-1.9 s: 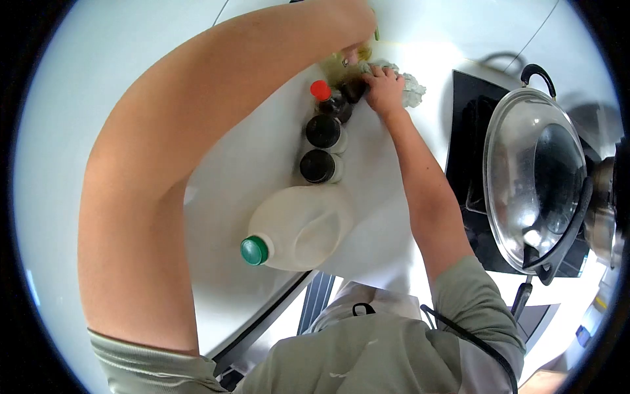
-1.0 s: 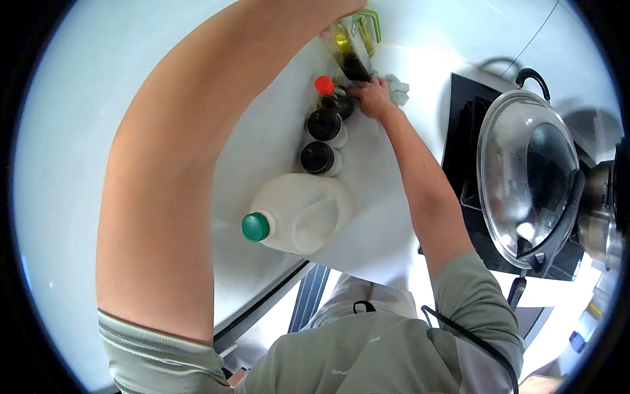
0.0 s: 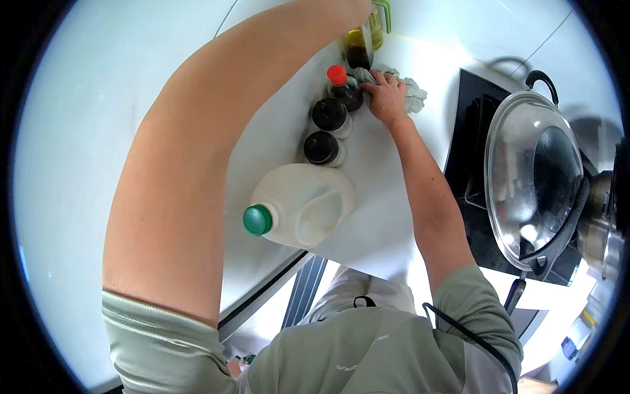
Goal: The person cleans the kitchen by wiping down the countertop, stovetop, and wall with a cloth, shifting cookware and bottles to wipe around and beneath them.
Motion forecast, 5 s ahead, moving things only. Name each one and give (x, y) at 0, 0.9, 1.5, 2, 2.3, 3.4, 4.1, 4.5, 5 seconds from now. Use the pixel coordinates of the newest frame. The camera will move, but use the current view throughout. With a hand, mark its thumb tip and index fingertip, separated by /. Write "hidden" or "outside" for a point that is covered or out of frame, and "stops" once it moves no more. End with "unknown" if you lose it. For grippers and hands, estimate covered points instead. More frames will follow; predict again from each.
grey-green cleaning cloth: (404, 90) (404, 91) (399, 96) (400, 104) (400, 107) (396, 128) (397, 148) (394, 138) (375, 125)
dark sauce bottle with red cap: (345, 90) (352, 97) (354, 71) (352, 68) stops
seasoning jar with black lid: (332, 116) (332, 116) (332, 116) (332, 116) (332, 116) (332, 116) (334, 115) (343, 105) (336, 107)
left hand: (350, 15)/(347, 13) (336, 93)/(340, 81) (337, 65)/(335, 52) (335, 66)/(330, 54) (340, 65)/(339, 51) (348, 56)/(352, 41) (332, 117)/(350, 95) (337, 100)/(363, 78) (343, 98)/(356, 82)
right hand: (373, 95)/(361, 87) (371, 94)/(358, 84) (372, 109)/(351, 103) (374, 115)/(352, 104) (367, 117)/(350, 106) (366, 137)/(354, 121) (366, 158)/(357, 141) (359, 145)/(349, 133) (351, 139)/(333, 137)

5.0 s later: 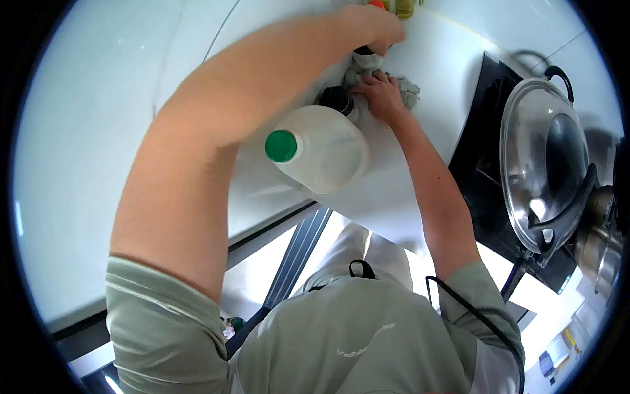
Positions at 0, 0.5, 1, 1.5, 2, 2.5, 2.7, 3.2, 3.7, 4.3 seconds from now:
grey-green cleaning cloth: (398, 87) (399, 89) (399, 91) (400, 91) (402, 91) (399, 91) (391, 98) (426, 122) (431, 128) (431, 125)
seasoning jar with black lid: (339, 102) (340, 103) (335, 97) (338, 104) (340, 112) (341, 83) (348, 79) (352, 85) (348, 79) (348, 78)
left hand: (373, 52)/(387, 41) (331, 106)/(340, 84) (319, 88)/(323, 79) (348, 121)/(343, 88) (333, 124)/(338, 102) (330, 83)/(342, 68) (335, 78)/(344, 61) (338, 88)/(342, 69) (337, 78)/(357, 52) (335, 76)/(362, 54)
right hand: (373, 96)/(355, 92) (372, 95)/(359, 77) (370, 94)/(354, 76) (369, 95)/(356, 76) (368, 95)/(356, 76) (368, 100)/(352, 85) (368, 113)/(345, 106) (396, 132)/(387, 136) (407, 131)/(398, 128) (407, 129)/(397, 126)

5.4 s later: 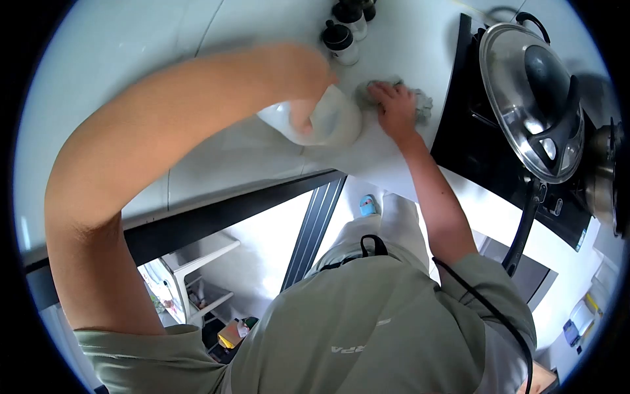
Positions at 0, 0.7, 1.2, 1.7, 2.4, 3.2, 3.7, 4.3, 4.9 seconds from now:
grey-green cleaning cloth: (406, 98) (358, 109) (379, 122) (401, 137) (373, 185) (391, 103) (425, 69) (440, 28) (432, 20)
white plastic jug with green cap: (317, 113) (325, 70) (322, 83) (319, 94) (333, 78) stops
left hand: (291, 129)/(331, 82) (278, 66)/(309, 23) unknown
right hand: (383, 105)/(372, 89) (334, 119)/(322, 106) unknown

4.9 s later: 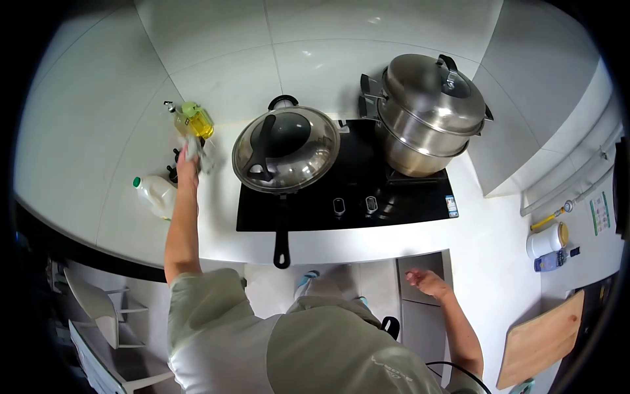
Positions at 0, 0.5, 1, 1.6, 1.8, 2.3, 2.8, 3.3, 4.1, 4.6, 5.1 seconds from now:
grey-green cleaning cloth: (195, 151) (283, 24) (327, 30) (355, 65) (362, 72) (375, 88) (458, 34) (362, 81) (351, 32) (362, 1) (468, 214)
left hand: (195, 153)/(189, 142) (284, 39)/(284, 16) (328, 45)/(339, 34) (363, 78)/(371, 77) (388, 13)/(397, 5) (392, 102)/(397, 97) (446, 36)/(456, 35) (356, 97)/(364, 101) (330, 27)/(347, 31) (355, 1)/outside (451, 212)/(467, 212)
right hand: (408, 278)/(404, 278) (436, 247)/(431, 249) (454, 214)/(458, 210) (431, 218)/(439, 213) (433, 219)/(441, 214) (440, 223)/(450, 218) (442, 224)/(452, 219) (437, 218)/(448, 211) (438, 206)/(445, 200) (439, 208)/(447, 200) (448, 291)/(449, 284)

